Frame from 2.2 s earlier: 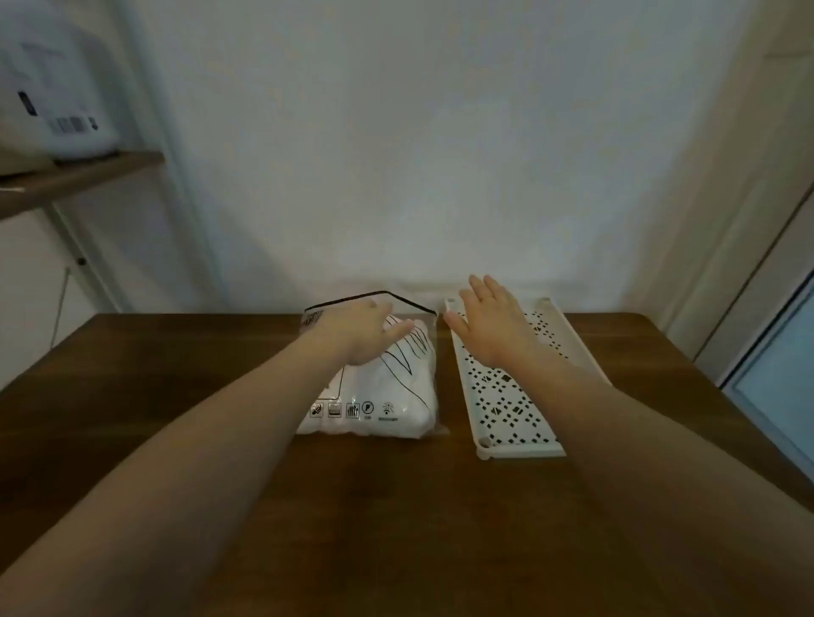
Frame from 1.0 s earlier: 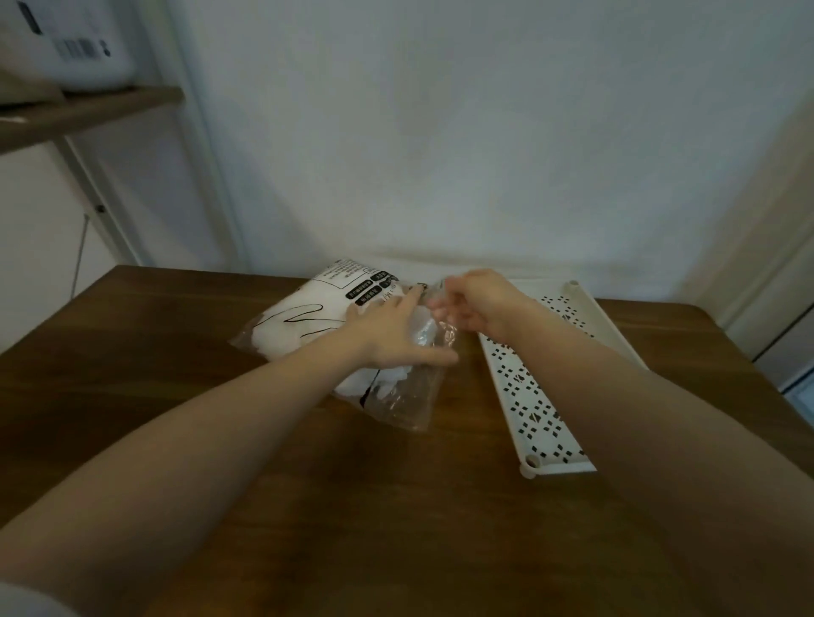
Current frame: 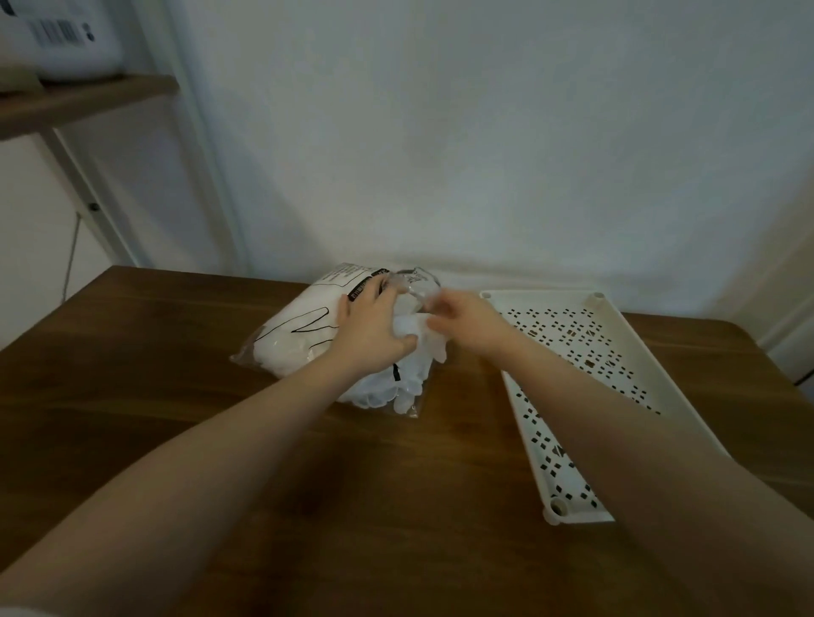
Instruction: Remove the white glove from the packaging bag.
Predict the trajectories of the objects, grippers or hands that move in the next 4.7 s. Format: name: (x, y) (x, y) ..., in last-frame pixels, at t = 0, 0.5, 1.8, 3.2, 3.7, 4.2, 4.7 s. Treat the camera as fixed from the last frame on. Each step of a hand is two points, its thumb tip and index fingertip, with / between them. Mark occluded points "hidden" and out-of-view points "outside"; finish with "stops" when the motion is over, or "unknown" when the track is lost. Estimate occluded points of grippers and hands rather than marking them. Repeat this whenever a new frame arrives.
clear plastic glove bag with hand print: (328, 333) (297, 322) stops
white glove: (422, 337) (427, 326) (442, 363) (716, 434) outside (607, 413) (581, 405)
left hand: (416, 332)/(407, 284) (378, 327)/(370, 283) (383, 323)/(387, 330) (589, 320)/(596, 285) (765, 318)/(786, 343) (579, 309)/(566, 334) (545, 331)/(539, 305)
right hand: (422, 316)/(421, 308) (445, 289)/(448, 306) (459, 297)/(451, 308) (730, 296)/(729, 280) outside (603, 352)/(588, 337) (581, 323)/(595, 301)

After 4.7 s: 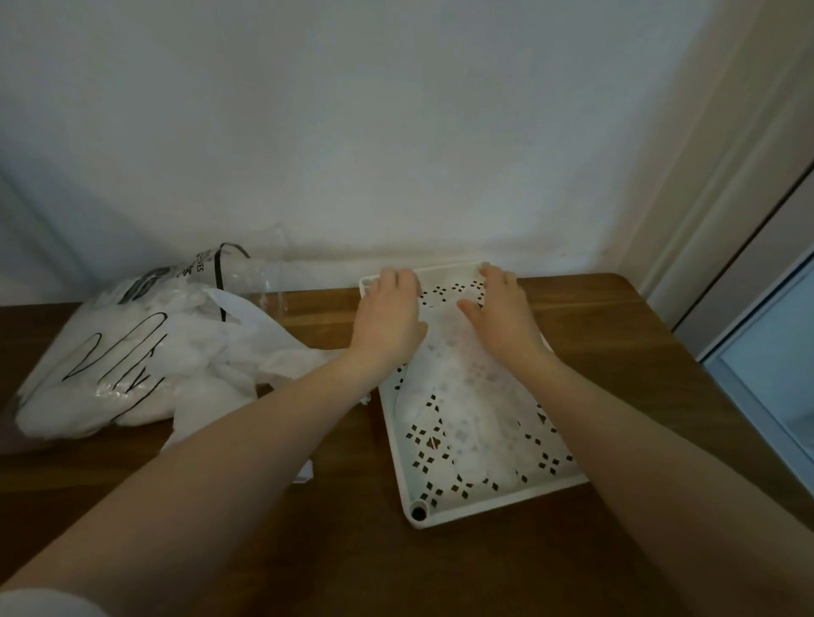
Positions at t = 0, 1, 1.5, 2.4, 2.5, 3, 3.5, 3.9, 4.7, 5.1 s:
white glove: (460, 388) (472, 426) (472, 426) (472, 426) (472, 426) hidden hidden hidden hidden hidden
white glove: hidden (241, 434) hidden hidden hidden hidden (481, 389) (471, 385) (465, 404) (426, 551)
left hand: (424, 314)/(416, 287) (323, 434)/(326, 351) (354, 328)/(342, 264) (461, 367)/(519, 341) (479, 351)/(526, 336) (514, 333)/(528, 323) (428, 337)/(440, 330) (423, 342)/(445, 345) (416, 362)/(421, 329) (386, 342)/(394, 329)
right hand: (462, 299)/(477, 273) (359, 359)/(353, 358) (360, 259)/(367, 287) (535, 229)/(515, 240) (540, 245)/(534, 253) (525, 243)/(521, 256) (471, 288)/(463, 266) (457, 317)/(479, 276) (430, 378)/(433, 322) (408, 364)/(428, 314)

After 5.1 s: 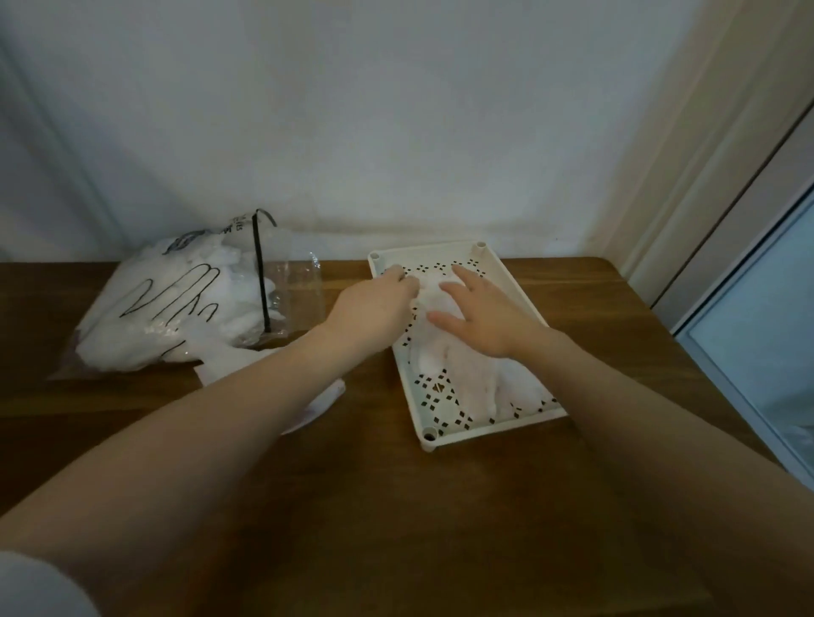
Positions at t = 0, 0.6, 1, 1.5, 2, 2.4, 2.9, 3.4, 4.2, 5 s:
white perforated tray: (464, 338) (464, 338) (464, 338) (464, 338) (464, 338) (464, 338) (464, 338) (464, 338) (464, 338) (440, 306)
white glove: hidden (310, 351) (335, 317) (394, 277) (423, 335) (445, 301) (492, 343) (472, 340) (465, 339) (450, 305)
white glove: (248, 366) (290, 406) (301, 393) (255, 380) (271, 367) stops
left hand: (404, 297)/(411, 288) (321, 289)/(329, 308) (359, 221)/(353, 279) (332, 278)/(302, 305) (438, 264)/(456, 260) (422, 243)/(438, 237) (454, 298)/(454, 287) (420, 323)/(442, 267) (452, 322)/(443, 288) (452, 361)/(455, 328)
right hand: (423, 316)/(440, 278) (313, 336)/(321, 300) (409, 212)/(387, 226) (448, 188)/(412, 190) (457, 214)/(447, 223) (466, 240)/(455, 232) (499, 291)/(505, 273) (485, 309)/(473, 278) (439, 385)/(458, 311) (472, 352)/(461, 359)

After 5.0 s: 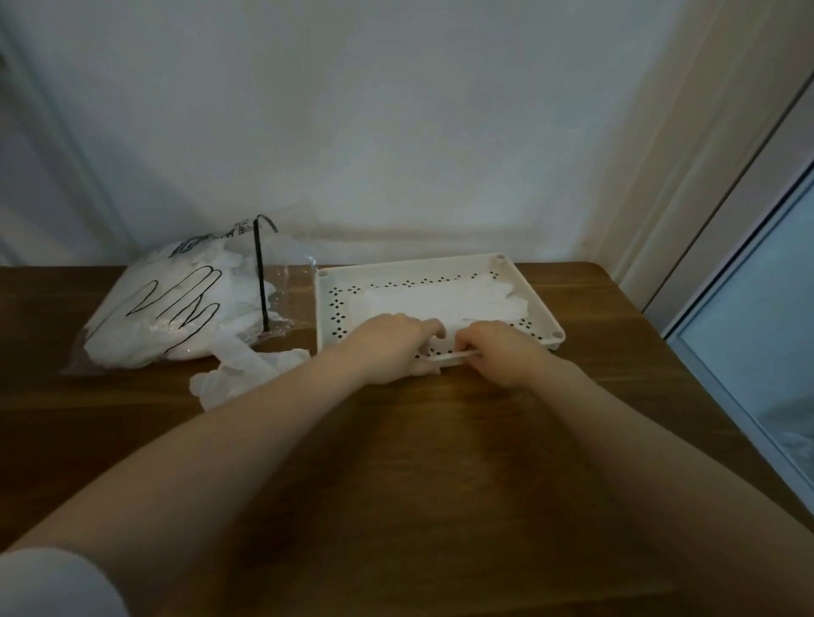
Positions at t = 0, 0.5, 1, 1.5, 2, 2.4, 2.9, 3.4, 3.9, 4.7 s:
white glove: (244, 374) (247, 388) (252, 353) (324, 322) (363, 297) (407, 293) (413, 227) (443, 249) (432, 275) (427, 283)
left hand: (442, 360)/(447, 329) (289, 384)/(314, 326) (324, 271)/(317, 277) (330, 247)/(346, 244) (338, 262)/(347, 258) (413, 266)/(414, 244) (404, 193)/(409, 191) (406, 197)/(441, 269) (382, 271)/(394, 255) (407, 312)/(384, 277)
right hand: (463, 352)/(452, 358) (340, 335)/(336, 328) (354, 262)/(362, 272) (413, 254)/(413, 270) (443, 247)/(453, 245) (428, 234)/(413, 215) (438, 236)/(426, 239) (441, 234)/(436, 240) (456, 286)/(464, 286) (430, 318)/(456, 278)

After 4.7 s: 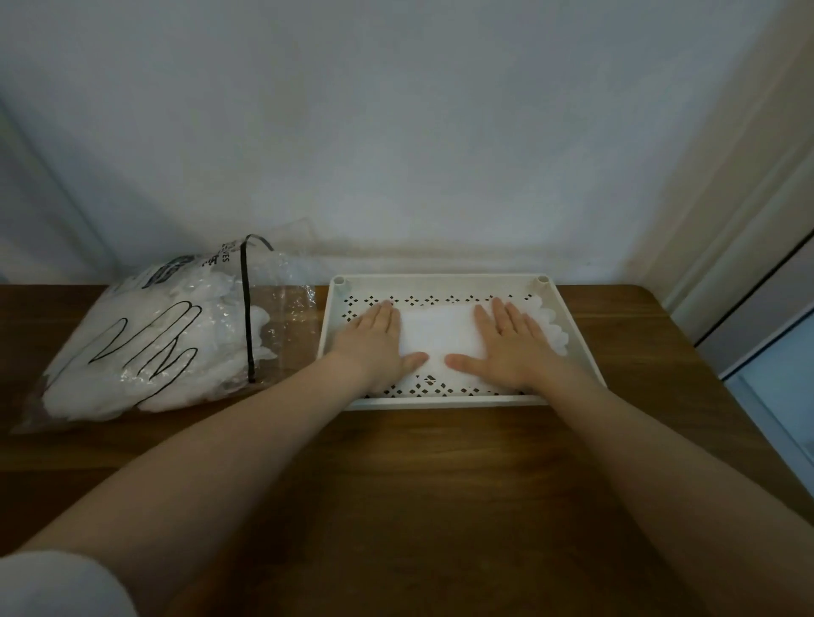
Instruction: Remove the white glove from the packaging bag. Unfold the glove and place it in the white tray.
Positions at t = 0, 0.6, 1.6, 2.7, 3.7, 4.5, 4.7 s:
clear plastic glove bag with hand print: (163, 333) (148, 326) (206, 399) (169, 349) (144, 372) stops
white glove: (445, 333) (330, 380) stops
white glove: hidden hidden hidden (333, 272) (417, 312) (380, 313) (433, 329)
white glove: hidden hidden hidden (302, 346) (364, 358) (356, 360) (386, 352)
left hand: (421, 348)/(395, 302) (258, 413)/(226, 285) (259, 298)/(260, 258) (258, 337)/(265, 262) (358, 341)/(350, 306) (330, 317)/(337, 281) (356, 356)/(347, 321)
right hand: (447, 356)/(478, 304) (276, 309)/(264, 316) (258, 334)/(260, 343) (374, 185)/(377, 177) (441, 184)/(424, 190) (391, 190)/(408, 266) (436, 221)/(466, 268)

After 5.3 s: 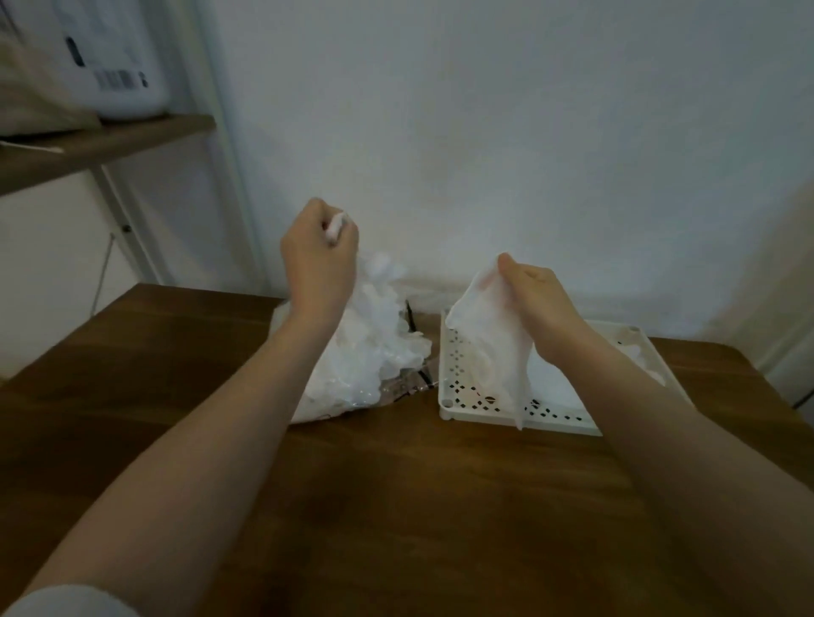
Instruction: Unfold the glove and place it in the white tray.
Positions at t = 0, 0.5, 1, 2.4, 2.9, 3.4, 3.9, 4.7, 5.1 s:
white glove: (493, 337) (458, 341) (602, 363) (568, 365) (574, 372) stops
white glove: (362, 286) (355, 300) (349, 311) (349, 311) (344, 320) (397, 288) (458, 336) (550, 344) (561, 350)
left hand: (340, 226)/(344, 234) (378, 298)/(376, 252) (542, 287)/(534, 312) (503, 360)/(482, 347) (410, 325)/(392, 284) (407, 232)/(411, 238) (447, 235)/(453, 252) (545, 246)/(533, 289) (565, 303)/(547, 305)
right hand: (499, 255)/(481, 286) (463, 302)/(446, 269) (558, 315)/(548, 322) (548, 406)/(573, 347) (449, 307)/(440, 304) (428, 277)/(423, 243) (505, 250)/(502, 270) (554, 285)/(551, 294) (566, 312)/(565, 319)

